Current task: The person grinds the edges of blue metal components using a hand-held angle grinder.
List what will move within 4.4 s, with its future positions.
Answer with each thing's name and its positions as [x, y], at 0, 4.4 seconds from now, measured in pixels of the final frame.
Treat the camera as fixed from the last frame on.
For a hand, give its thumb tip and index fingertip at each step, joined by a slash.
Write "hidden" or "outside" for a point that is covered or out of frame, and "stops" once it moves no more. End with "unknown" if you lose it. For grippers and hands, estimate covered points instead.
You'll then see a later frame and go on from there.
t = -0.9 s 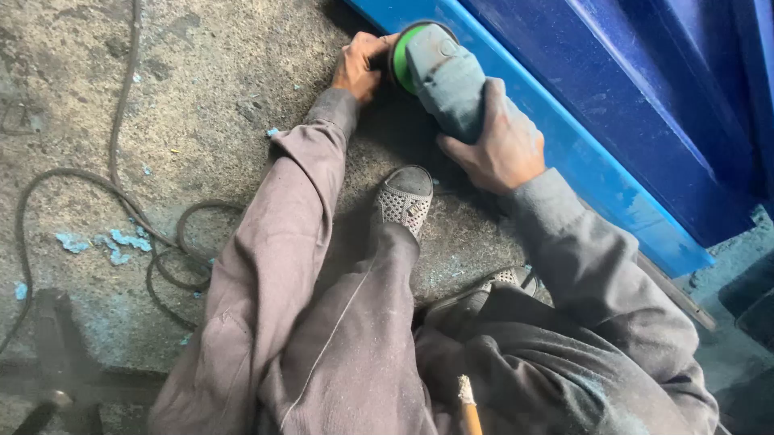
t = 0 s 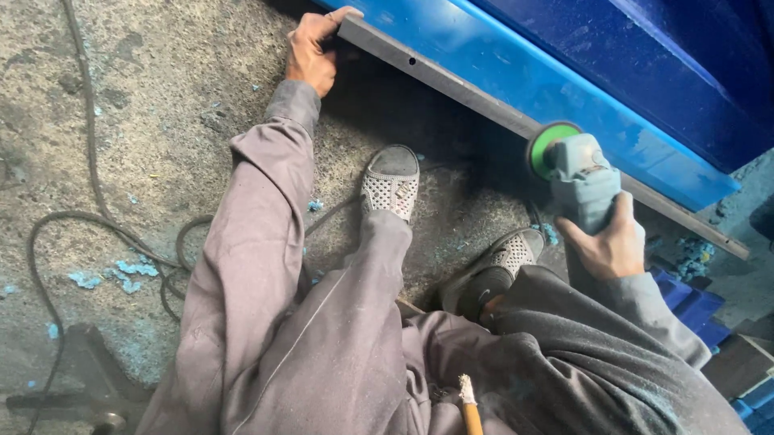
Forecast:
long dark grey plank: [520, 126] outside
left hand: [337, 48]/[358, 16] outside

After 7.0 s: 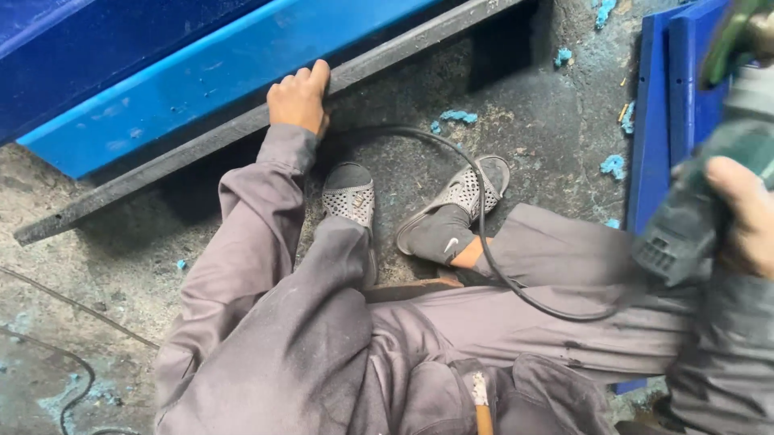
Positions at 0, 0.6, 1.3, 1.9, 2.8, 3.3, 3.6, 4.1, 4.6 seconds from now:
angle grinder with green disc: [720, 163] [399, 94] [648, 9] [444, 60] [766, 21] outside [546, 14] [322, 120] [234, 169]
long dark grey plank: [284, 111] [281, 129] [301, 117] [302, 115] [337, 93] [379, 54] [363, 56] [335, 92] [325, 100]
left hand: [328, 110]/[321, 82] [325, 116]/[326, 96] [334, 121]/[328, 93] [336, 120]/[329, 93] [284, 139]/[277, 115] [271, 122]/[269, 99] [191, 175]/[178, 156] [199, 171]/[194, 162] [196, 176]/[188, 165]
right hand: [718, 178]/[716, 168] [415, 144]/[436, 78] [615, 56]/[681, 10] [452, 112]/[483, 46] [721, 80]/outside [621, 43]/outside [530, 65]/[582, 18] [343, 162]/[346, 106] [270, 201]/[251, 143]

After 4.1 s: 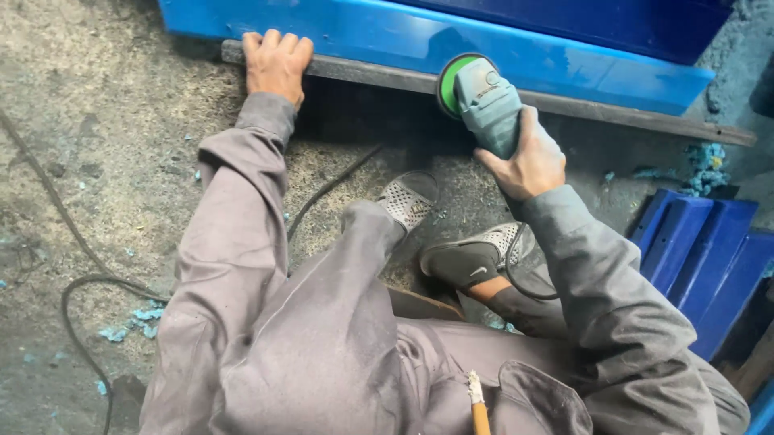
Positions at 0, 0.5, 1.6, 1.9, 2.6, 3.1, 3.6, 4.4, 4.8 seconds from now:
angle grinder with green disc: [489, 109] [379, 95] [555, 130] [438, 119] [629, 150] [664, 134] [511, 130] [329, 120] [366, 120]
long dark grey plank: [484, 92] [480, 93] [486, 92] [482, 103] [518, 93] [519, 84] [514, 115] [491, 118] [498, 118]
left hand: [292, 69]/[304, 57] [286, 71]/[296, 56] [281, 91]/[287, 64] [282, 83]/[294, 68] [301, 88]/[309, 65] [294, 82]/[301, 60] [294, 90]/[293, 67] [300, 100]/[294, 65] [299, 99]/[296, 60]
right hand: [479, 153]/[520, 112] [390, 146]/[419, 84] [537, 166]/[584, 139] [438, 166]/[469, 117] [596, 190]/[650, 165] [622, 167]/[682, 153] [499, 183]/[543, 138] [349, 170]/[359, 113] [374, 169]/[402, 118]

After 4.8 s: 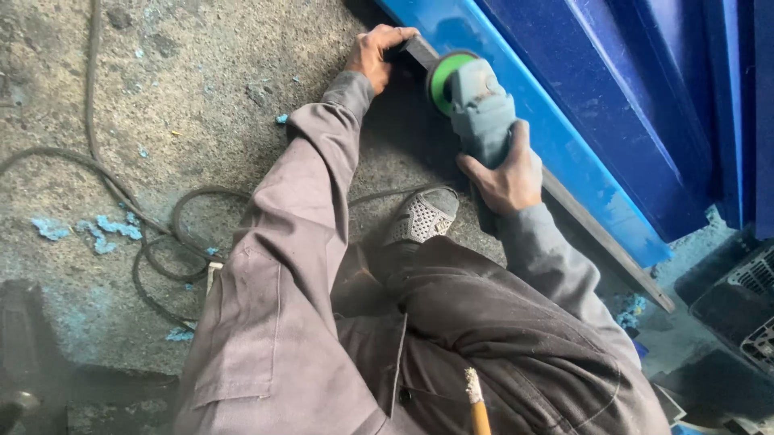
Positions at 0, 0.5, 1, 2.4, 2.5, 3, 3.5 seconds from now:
angle grinder with green disc: [481, 115] [552, 181] [479, 113] outside outside outside outside
long dark grey plank: [542, 175] [538, 160] [543, 170] [572, 162] [545, 160] [547, 197] [615, 204]
left hand: [384, 63]/[416, 31] [384, 52]/[416, 22] [389, 54]/[414, 23] [510, 116]/[538, 92] [514, 134]/[535, 111] [499, 172]/[558, 178] [580, 174]/[625, 201]
right hand: [462, 157]/[509, 131] [524, 209]/[567, 197] [461, 161]/[510, 128] outside/[661, 431] outside outside outside

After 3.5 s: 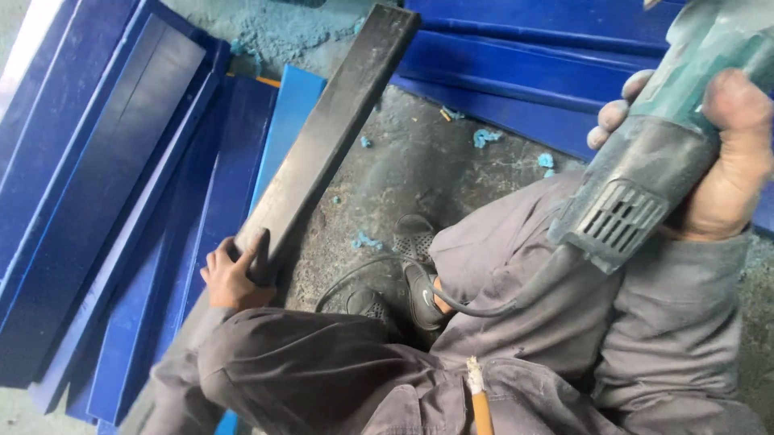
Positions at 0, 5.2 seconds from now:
long dark grey plank: [276, 217] [209, 207]
long light blue plank: [264, 193] [256, 292]
left hand: [273, 285]/[265, 232] [278, 325]/[231, 284]

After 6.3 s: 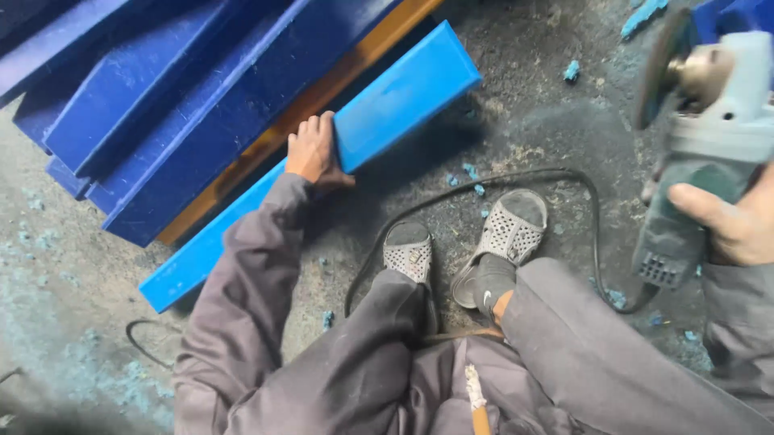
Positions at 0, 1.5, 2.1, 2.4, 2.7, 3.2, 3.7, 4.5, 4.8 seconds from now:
angle grinder with green disc: [708, 151] [539, 162] [634, 167] [658, 164] [642, 171] [574, 149] [463, 154] [638, 68] [441, 131]
long light blue plank: [312, 167] [319, 201] [359, 181] [362, 176] [338, 172] [362, 187] [372, 167] [371, 161] [368, 158]
left hand: [349, 183]/[327, 111] [283, 245]/[323, 184] [353, 206]/[378, 155] [393, 180]/[402, 135] [369, 176]/[355, 150] [386, 178]/[378, 158] [377, 183]/[367, 163] stops
right hand: [673, 190]/[688, 153] [547, 216]/[535, 146] [621, 196]/[629, 149] [642, 190]/[641, 157] [626, 200]/[627, 163] [565, 199]/[606, 140] [471, 198]/[495, 144] [606, 118]/[680, 69] [459, 180]/[479, 121]

